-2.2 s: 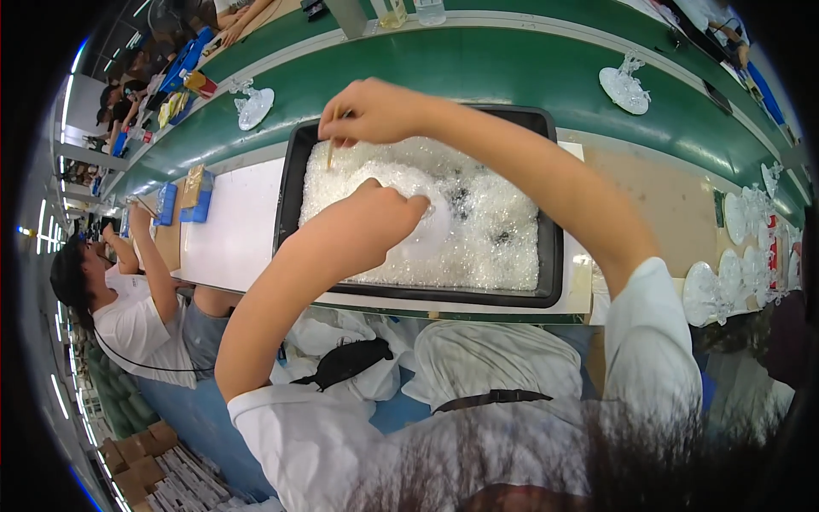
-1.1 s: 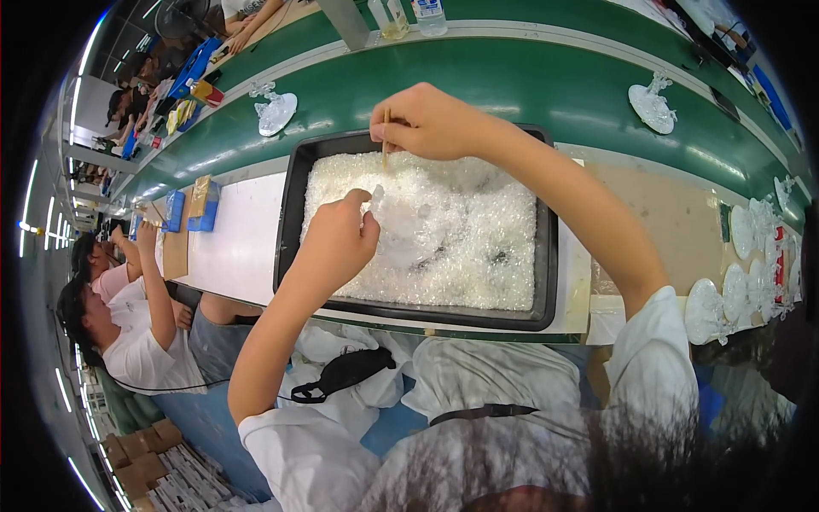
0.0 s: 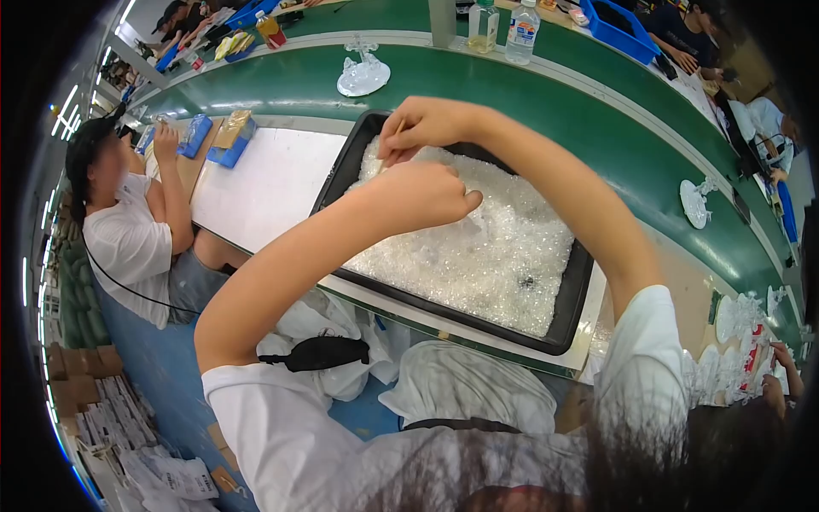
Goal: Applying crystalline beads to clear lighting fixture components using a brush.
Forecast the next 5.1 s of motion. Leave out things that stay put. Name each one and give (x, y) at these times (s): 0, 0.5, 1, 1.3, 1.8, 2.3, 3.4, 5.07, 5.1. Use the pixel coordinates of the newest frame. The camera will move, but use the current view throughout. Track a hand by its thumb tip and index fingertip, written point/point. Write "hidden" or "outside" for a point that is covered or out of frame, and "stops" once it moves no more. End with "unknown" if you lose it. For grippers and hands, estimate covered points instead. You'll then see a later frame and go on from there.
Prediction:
small wooden-handled brush: (390, 145) (396, 140) (445, 104) (588, 139) (543, 292) (539, 299) (545, 295) (541, 290) (539, 290)
clear round-based fixture component: (450, 230) (454, 236) (469, 228) (484, 240) (496, 243) (514, 221) stops
clear round-based fixture component: (363, 74) (363, 74) (363, 74) (363, 74) (363, 74) (363, 74) (437, 133) (446, 212) (441, 212)
left hand: (445, 203)/(447, 198) (455, 215)/(463, 209) (462, 202)/(468, 197) (479, 196)/(489, 196) (513, 205)/(518, 203) (524, 181)/(558, 185) (362, 105)/(362, 94) (406, 180)/(434, 170) (408, 181)/(437, 170)
right hand: (385, 139)/(386, 153) (382, 140)/(384, 154) (437, 86)/(441, 99) (576, 109)/(579, 116) (554, 263)/(545, 267) (537, 276)/(535, 277) (547, 277)/(542, 279) (552, 245)/(552, 259) (555, 243)/(554, 258)

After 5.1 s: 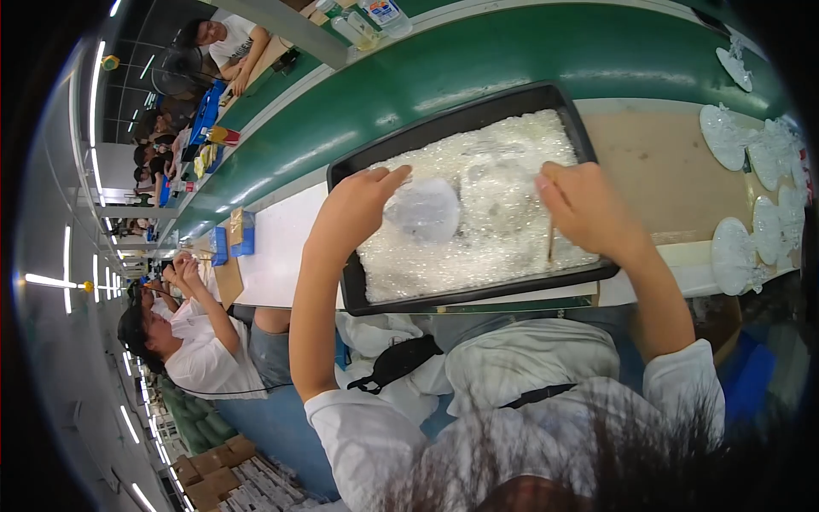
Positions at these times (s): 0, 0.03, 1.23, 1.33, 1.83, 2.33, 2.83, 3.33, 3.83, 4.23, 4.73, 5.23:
small wooden-handled brush: (552, 230) (550, 232) (423, 283) (431, 257) (446, 249) (456, 228) (464, 239) (444, 258) (441, 250) (439, 243) (413, 282) (422, 244)
clear round-based fixture component: (421, 209) (419, 210) (439, 227) (439, 225) (446, 232) hidden hidden hidden (442, 210) (417, 211) (430, 197) (423, 198)
left hand: (384, 194)/(402, 172) (386, 194)/(405, 170) (419, 198)/(445, 197) (417, 201)/(444, 199) (437, 193)/(413, 186) (431, 186)/(426, 187) (426, 205)/(439, 187) (419, 208)/(436, 182) (415, 207)/(434, 188) (395, 210)/(414, 193) (409, 199)/(402, 198) (397, 198)/(402, 182)
right hand: (537, 181)/(550, 193) (539, 178)/(552, 191) (431, 282)/(429, 280) (433, 268)/(431, 268) (442, 248)/(446, 252) (446, 234)/(456, 237) (452, 251)/(456, 251) (437, 262)/(436, 260) (436, 266)/(437, 263) (437, 255)/(441, 253) (435, 289)/(426, 288) (444, 279)/(435, 274)

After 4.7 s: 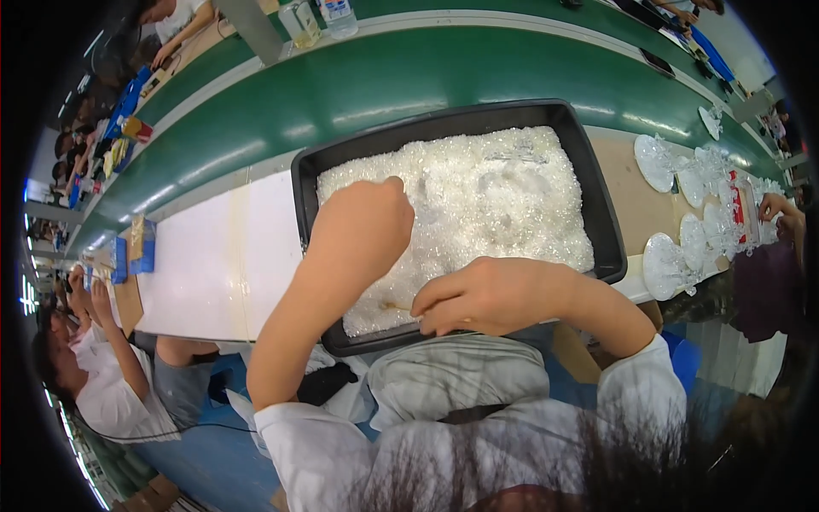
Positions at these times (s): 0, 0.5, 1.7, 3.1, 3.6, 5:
small wooden-handled brush: (416, 310) (425, 261) (500, 225) (522, 229) stops
clear round-based fixture component: (417, 205) (411, 204) (406, 203) (383, 184) (396, 205) (378, 171)
left hand: (398, 204)/(386, 202) (383, 201)/(388, 182) (380, 204)/(369, 164) (362, 232)/(346, 217) (389, 240)/(369, 210) (366, 238)/(373, 219)
right hand: (446, 318)/(435, 317) (456, 305)/(446, 298) (499, 213)/(493, 223) (518, 216)/(512, 227) (517, 219)/(512, 227) (513, 224)/(513, 231)

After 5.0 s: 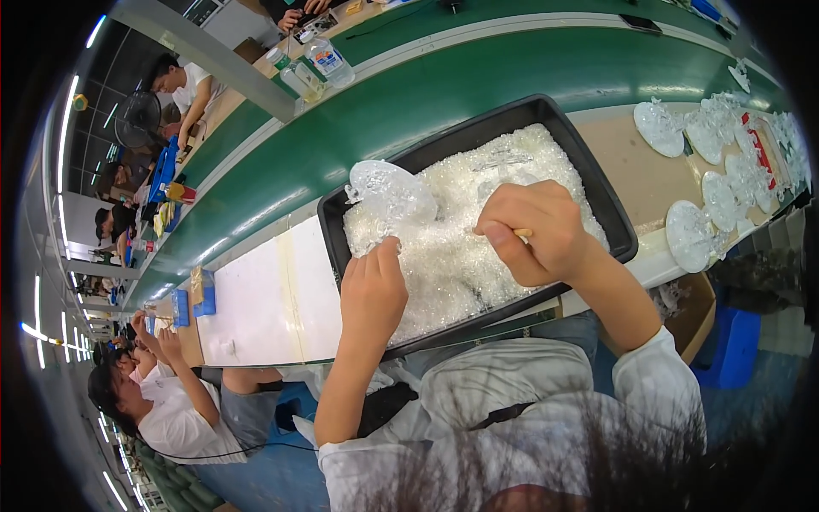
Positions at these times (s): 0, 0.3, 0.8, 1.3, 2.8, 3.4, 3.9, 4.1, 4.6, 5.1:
small wooden-handled brush: (502, 232) (499, 235) (498, 227) (502, 226) (400, 195) (479, 237) (467, 246) (468, 248) (474, 251) (500, 233)
clear round-based fixture component: (389, 201) (388, 201) (397, 202) (391, 212) (362, 217) (402, 200) (400, 219) (400, 201) (385, 191) (401, 224)
left hand: (389, 259)/(392, 242) (393, 259)/(395, 249) (400, 262)/(400, 251) (375, 231)/(366, 222) (311, 241)/(310, 223) (368, 213)/(355, 201) (387, 255)/(377, 212) (385, 242)/(386, 209) (365, 238)/(365, 206) (376, 274)/(378, 255)
right hand: (491, 225)/(492, 231) (494, 225)/(492, 233) (494, 216)/(493, 224) (497, 215)/(496, 224) (407, 195)/(403, 194) (483, 242)/(473, 236) (476, 254)/(465, 249) (477, 256)/(466, 251) (481, 257)/(472, 253) (501, 238)/(498, 237)

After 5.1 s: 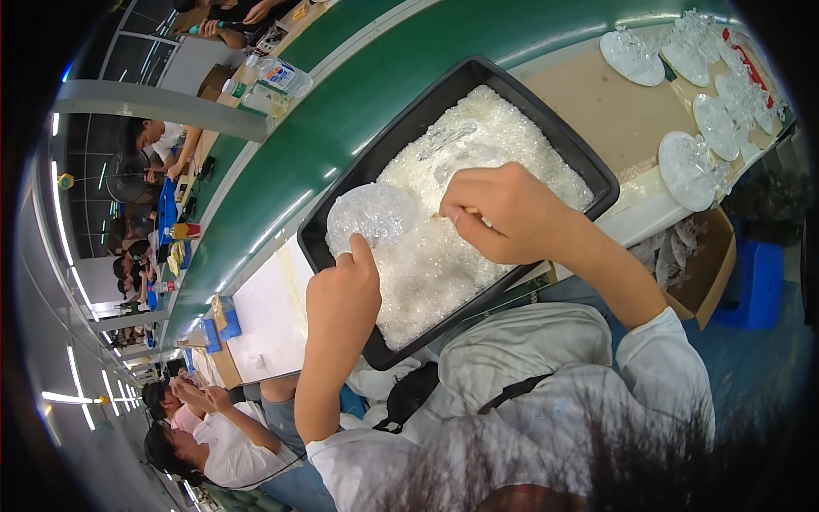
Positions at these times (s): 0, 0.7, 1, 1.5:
small wooden-handled brush: (457, 212) (486, 199) stops
clear round-based fixture component: (371, 220) (410, 241) (358, 212) (343, 216)
left hand: (357, 272)/(354, 255) (383, 312)/(378, 276) (344, 275)/(334, 244) (336, 263)/(327, 242)
right hand: (459, 217)/(456, 217) (480, 187)/(474, 193) (487, 184)/(476, 188) (482, 190)/(474, 194)

